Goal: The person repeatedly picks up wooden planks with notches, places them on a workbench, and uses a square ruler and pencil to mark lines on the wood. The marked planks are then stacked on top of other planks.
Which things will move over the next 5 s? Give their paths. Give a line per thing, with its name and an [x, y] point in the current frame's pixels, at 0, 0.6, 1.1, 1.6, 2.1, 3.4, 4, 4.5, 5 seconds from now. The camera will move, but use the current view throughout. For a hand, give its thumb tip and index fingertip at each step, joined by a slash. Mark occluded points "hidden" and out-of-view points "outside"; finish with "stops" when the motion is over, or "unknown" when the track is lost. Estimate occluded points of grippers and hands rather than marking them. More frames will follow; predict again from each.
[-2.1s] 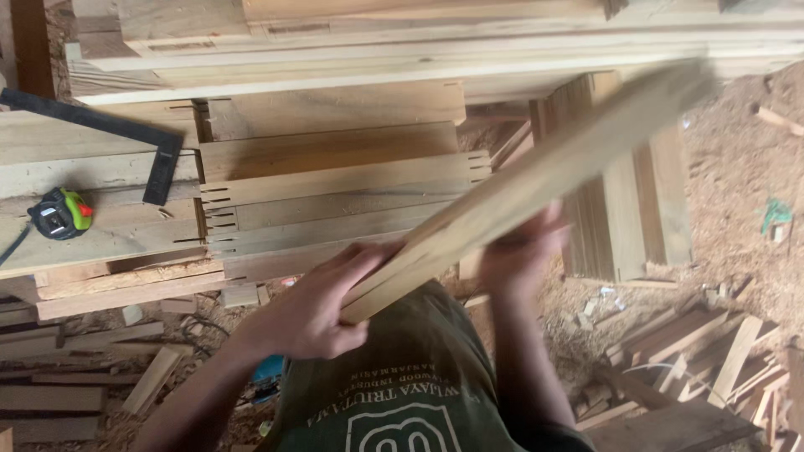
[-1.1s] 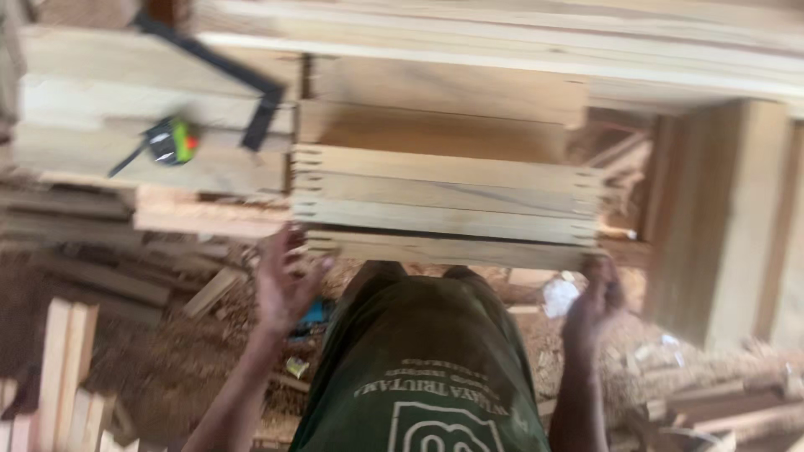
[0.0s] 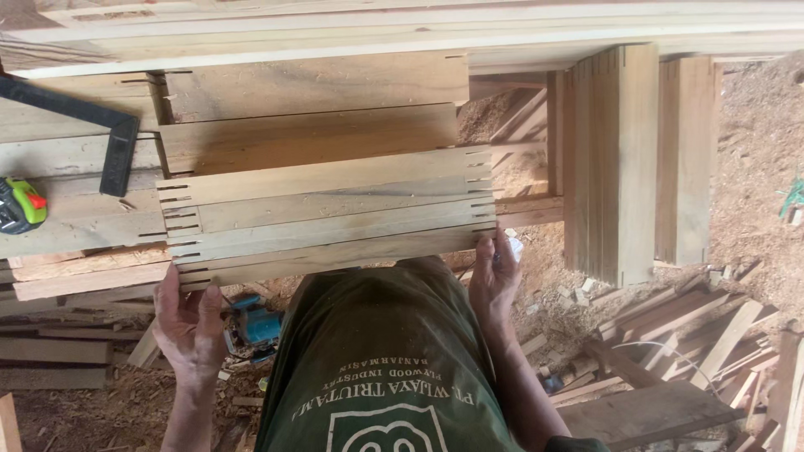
pencil: hidden hidden hidden [615, 48] [421, 208] [503, 110] [510, 148] [518, 155] [520, 155]
pale notched plank: [637, 163] [637, 163] [637, 163] outside [433, 21] [332, 148] [342, 147] [353, 141] [349, 142]
left hand: [212, 285]/[182, 260] [209, 286]/[177, 262] [208, 285]/[171, 263] [209, 248]/[171, 219] [444, 54]/[433, 18] [294, 148]/[265, 158] [177, 181]/[177, 174] [161, 190]/[163, 185] [161, 188]/[171, 184]
right hand: [489, 240]/[490, 222] [486, 241]/[489, 220] [567, 135]/[620, 118] [560, 46]/outside [364, 213]/[395, 179] [487, 110]/[494, 142] [491, 147]/[492, 137] [498, 150]/[495, 145] [501, 143]/[494, 150]

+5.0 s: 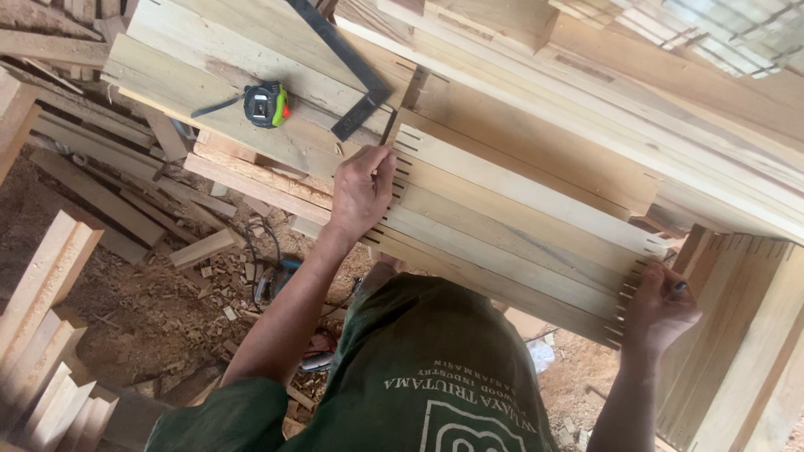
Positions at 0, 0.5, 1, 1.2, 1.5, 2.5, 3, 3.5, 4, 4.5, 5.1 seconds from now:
black try square: [356, 65] [356, 65] [356, 65] [356, 65] [351, 63] [306, 307] [450, 187] [427, 189] stops
pencil: [673, 286] [667, 292] [653, 285] [717, 332] hidden hidden [333, 234] [336, 213] [344, 202] [359, 185] [393, 152]
left hand: [390, 154]/[396, 155] [394, 146]/[400, 155] [392, 145]/[394, 153] [380, 118]/[375, 115] [371, 113]/[349, 95] [401, 280]/[393, 264] [293, 250]/[285, 253] [301, 237]/[313, 219] [313, 225]/[328, 205] [335, 204]/[350, 181] [371, 165]/[383, 152]
right hand: [659, 266]/[648, 268] [661, 274]/[653, 260] [649, 274]/[642, 260] [688, 322]/[679, 305] [576, 364]/[552, 361] [408, 281]/[390, 273] [488, 130]/[492, 133] [457, 144]/[458, 120] [460, 142]/[459, 121] [460, 144]/[461, 123] [444, 150]/[455, 130]

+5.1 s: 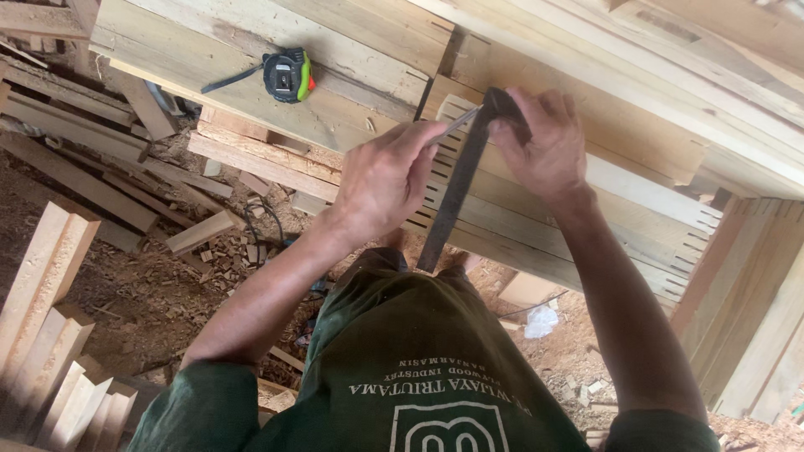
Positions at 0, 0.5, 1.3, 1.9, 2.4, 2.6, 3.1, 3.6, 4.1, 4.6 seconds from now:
black try square: [466, 163] [466, 163] [465, 163] [466, 164] [665, 201] [598, 234] [635, 266] [650, 254] [654, 248] [659, 244]
pencil: [450, 128] [442, 157] [430, 202] [407, 233] [580, 259] [550, 303] [625, 345] [616, 315] stops
left hand: [426, 144]/[438, 129] [461, 139]/[460, 121] [400, 225]/[416, 208] [374, 251]/[396, 239] [515, 272]/[528, 258] [575, 301]/[576, 266] [591, 324]/[600, 309] [572, 330]/[632, 293] [573, 319]/[632, 282] [585, 321]/[639, 284]
right hand: [491, 123]/[504, 100] [473, 127]/[505, 95] [485, 137]/[509, 100] [485, 128]/[509, 98] [562, 250]/[532, 215] [572, 265]/[528, 278] [612, 331]/[579, 333] [606, 304]/[583, 323] [605, 304]/[583, 321] [608, 306]/[580, 314]

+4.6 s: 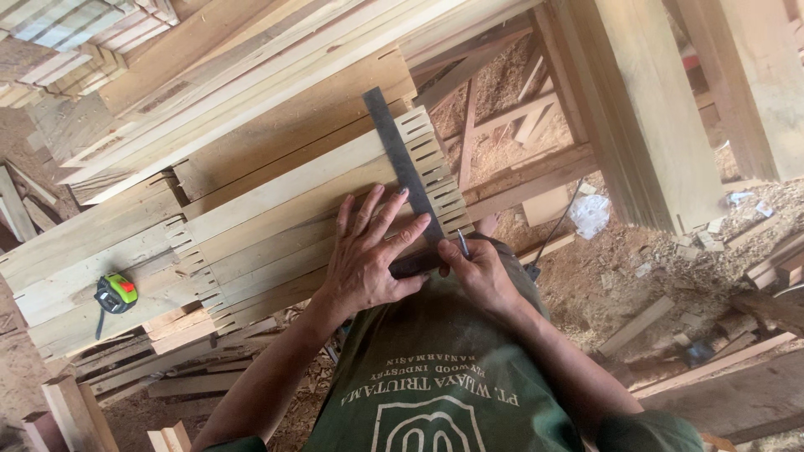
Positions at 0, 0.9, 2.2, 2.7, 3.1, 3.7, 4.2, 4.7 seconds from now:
pencil: [465, 247] [509, 215] [485, 238] [471, 242] [463, 247] [464, 250] [463, 250] [473, 275]
right hand: [442, 246]/[437, 266] [509, 186]/[491, 185] [475, 225]/[461, 217] [455, 231]/[448, 213] [450, 237]/[442, 218] [449, 240]/[444, 220] [449, 240]/[442, 218] [460, 259]/[453, 251]

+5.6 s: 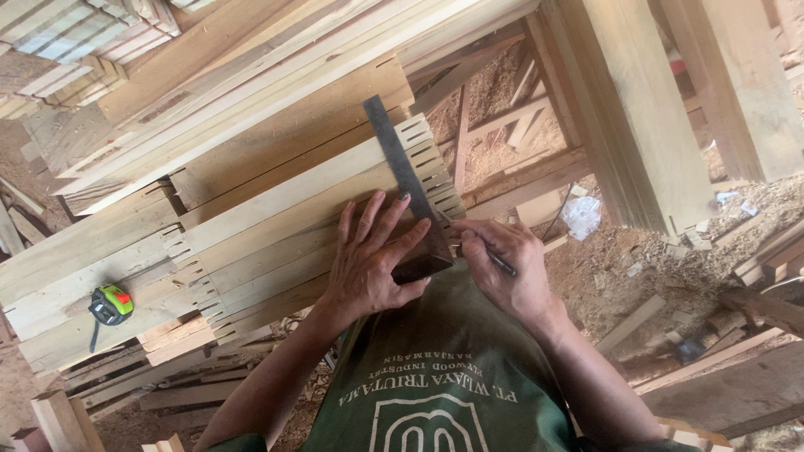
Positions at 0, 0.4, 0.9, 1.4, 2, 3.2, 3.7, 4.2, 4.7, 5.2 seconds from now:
black try square: [408, 182] [410, 183] [416, 201] [233, 252] [111, 251] [123, 242] stops
pencil: [486, 251] [499, 261] [526, 216] [479, 198] [470, 199] [478, 226] [437, 220] [344, 243] [353, 258] hidden
tan notched plank: [329, 282] [329, 282] [329, 282] [329, 282] [329, 282] [336, 282] [326, 294] [358, 282] [350, 332] outside
grey-white notched plank: [320, 260] [320, 260] [320, 260] [320, 260] [320, 260] [320, 260] [311, 276] [343, 265] [334, 308] outside
left hand: [424, 284]/[425, 225] [425, 282]/[425, 224] [431, 269]/[425, 256] [288, 297]/[273, 292] [175, 268]/[152, 261] [242, 340]/[208, 310] [257, 334]/[207, 303] [280, 337]/[229, 300] [235, 422]/[128, 407] [282, 340]/[176, 304]
right hand: [467, 235]/[457, 226] [482, 244]/[468, 255] [520, 207]/[500, 197] [472, 192]/[467, 165] [463, 193]/[447, 171] [474, 209]/[471, 188] [401, 247]/[412, 226] [365, 307]/[334, 258] [370, 332]/[342, 277] outside

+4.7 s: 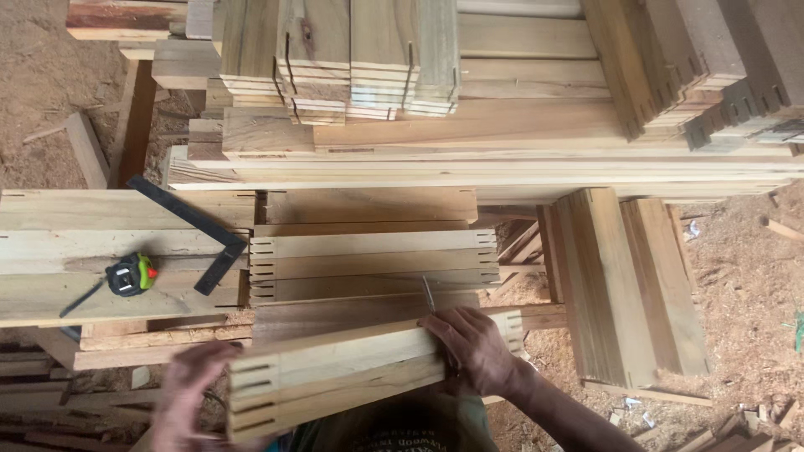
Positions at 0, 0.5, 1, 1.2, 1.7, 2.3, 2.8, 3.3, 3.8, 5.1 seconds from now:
pencil: [432, 305] hidden hidden hidden hidden hidden hidden [483, 236] hidden hidden
tan notched plank: [377, 380] [602, 120] [489, 5] [453, 8] [459, 6] [429, 83] stops
pale notched plank: [374, 242] [374, 242] [374, 242] [374, 242] [374, 242] [374, 242] [374, 242] [371, 245] [393, 204] [613, 63]
grey-white notched plank: [374, 350] [562, 128] [458, 23] [443, 52] [443, 50] [428, 105] stops
yellowish notched plank: [374, 264] [374, 264] [374, 264] [374, 264] [374, 264] [374, 264] [374, 264] [373, 264] [395, 225] [657, 56]
left hand: [282, 417]/[229, 350] [375, 344]/[322, 276] [354, 335]/[298, 294] [350, 327]/[298, 289] [350, 301]/[308, 262] [311, 294]/[280, 267] [274, 267]/[233, 237] [288, 253]/[251, 232] [318, 221]/[269, 195] [355, 236]/[306, 150]
right hand: [417, 377]/[422, 316] [582, 97]/[574, 79] outside outside outside outside [555, 220]/[543, 224] [485, 237]/[485, 232] [488, 191]/[495, 186] [630, 39]/[609, 37]

